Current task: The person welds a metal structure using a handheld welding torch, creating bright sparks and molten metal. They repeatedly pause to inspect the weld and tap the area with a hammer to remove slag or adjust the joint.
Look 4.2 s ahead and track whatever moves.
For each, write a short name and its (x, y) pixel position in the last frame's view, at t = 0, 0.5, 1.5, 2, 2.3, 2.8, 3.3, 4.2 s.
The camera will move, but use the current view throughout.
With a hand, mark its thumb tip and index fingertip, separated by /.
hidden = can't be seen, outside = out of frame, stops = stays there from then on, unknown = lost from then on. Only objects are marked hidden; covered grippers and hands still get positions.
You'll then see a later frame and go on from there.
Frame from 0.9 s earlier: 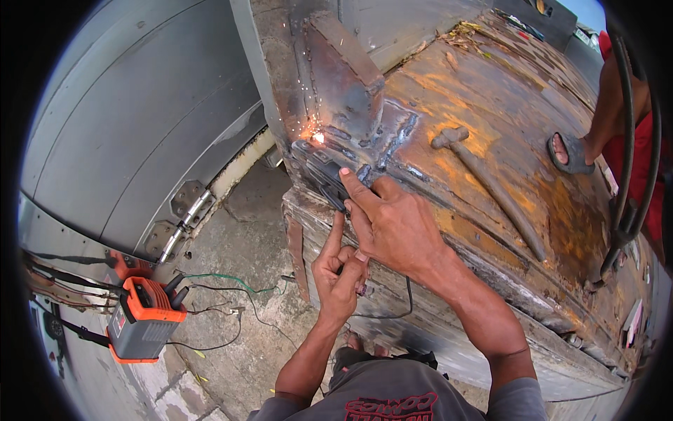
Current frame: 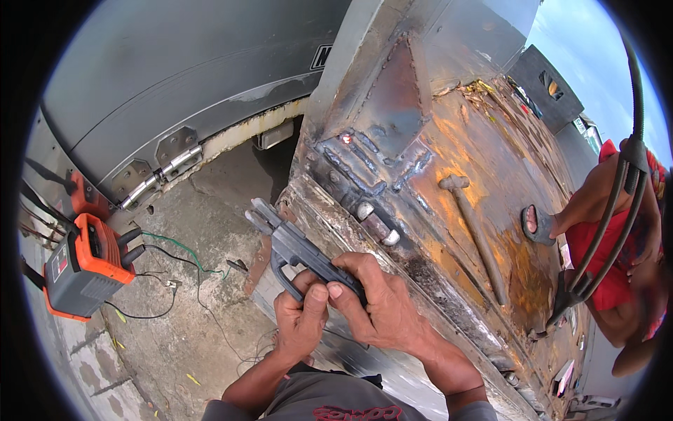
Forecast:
black welding electrode holder: (303, 253) (282, 268) (389, 182) (386, 178) (386, 177) (384, 176) (390, 175) (383, 174)
left hand: (316, 287)/(331, 276) (316, 304)/(329, 287) (396, 262)/(392, 214) (395, 260)/(391, 213) (391, 259)/(388, 210) (391, 258)/(387, 211) (396, 261)/(392, 211) (391, 257)/(387, 208)
right hand: (335, 286)/(340, 257) (323, 310)/(317, 282) (408, 213)/(416, 185) (403, 209)/(412, 184) (401, 207)/(410, 181) (399, 207)/(408, 181) (407, 209)/(415, 182) (402, 205)/(409, 180)

